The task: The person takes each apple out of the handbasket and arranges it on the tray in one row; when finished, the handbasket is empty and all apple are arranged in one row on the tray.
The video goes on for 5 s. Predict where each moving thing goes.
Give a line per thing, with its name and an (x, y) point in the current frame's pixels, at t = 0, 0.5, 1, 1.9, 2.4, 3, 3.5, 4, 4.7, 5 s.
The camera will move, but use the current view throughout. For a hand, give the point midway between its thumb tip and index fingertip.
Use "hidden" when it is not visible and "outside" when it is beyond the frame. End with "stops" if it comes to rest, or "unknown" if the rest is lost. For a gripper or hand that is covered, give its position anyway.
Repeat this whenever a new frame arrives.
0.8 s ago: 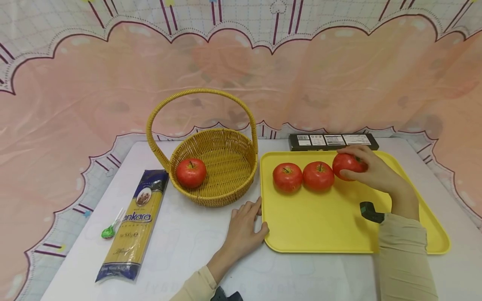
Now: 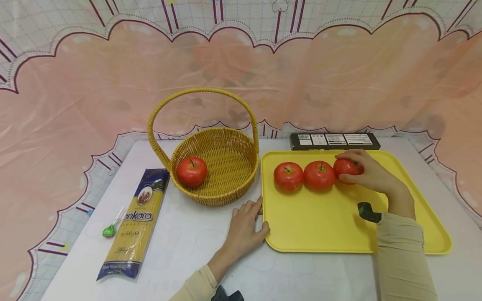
right hand: (332, 167) (331, 171) (331, 169) (320, 155) (298, 156) (266, 166) (255, 169) (246, 169) (223, 170) (215, 171)

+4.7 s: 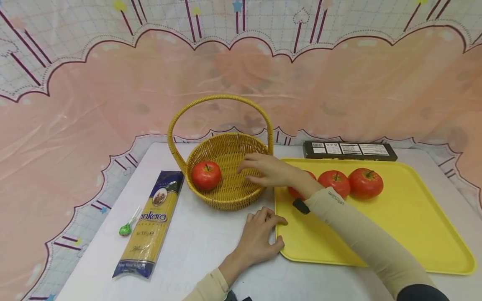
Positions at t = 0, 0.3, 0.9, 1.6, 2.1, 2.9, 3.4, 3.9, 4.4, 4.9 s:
red apple: (206, 176) (206, 176) (206, 176) (206, 176) (206, 176) (212, 177) (218, 177) (220, 175) (229, 172) (238, 168)
right hand: (238, 175) (229, 176) (215, 176) (203, 178) (201, 180) (201, 182) (208, 181) (211, 178) (218, 175) (228, 170)

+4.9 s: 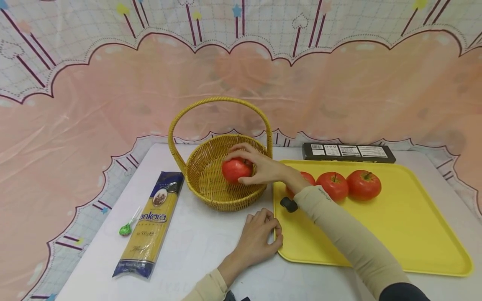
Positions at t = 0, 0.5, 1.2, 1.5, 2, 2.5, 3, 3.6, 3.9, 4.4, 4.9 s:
red apple: (237, 169) (249, 165) (262, 167) (269, 168) (280, 169) (294, 168) (306, 168) (317, 169) (324, 169) (339, 166) (350, 165)
right hand: (227, 171) (239, 166) (253, 168) (260, 169) (271, 170) (284, 168) (296, 168) (306, 168) (313, 167) (328, 162) (339, 160)

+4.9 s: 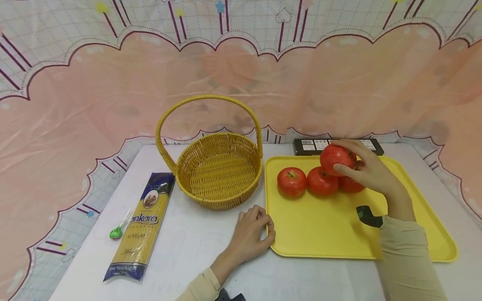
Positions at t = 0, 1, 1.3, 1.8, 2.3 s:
red apple: (338, 160) (370, 153) (377, 153) (382, 150) (385, 164)
right hand: (328, 155) (362, 147) (370, 146) (375, 143) (375, 156)

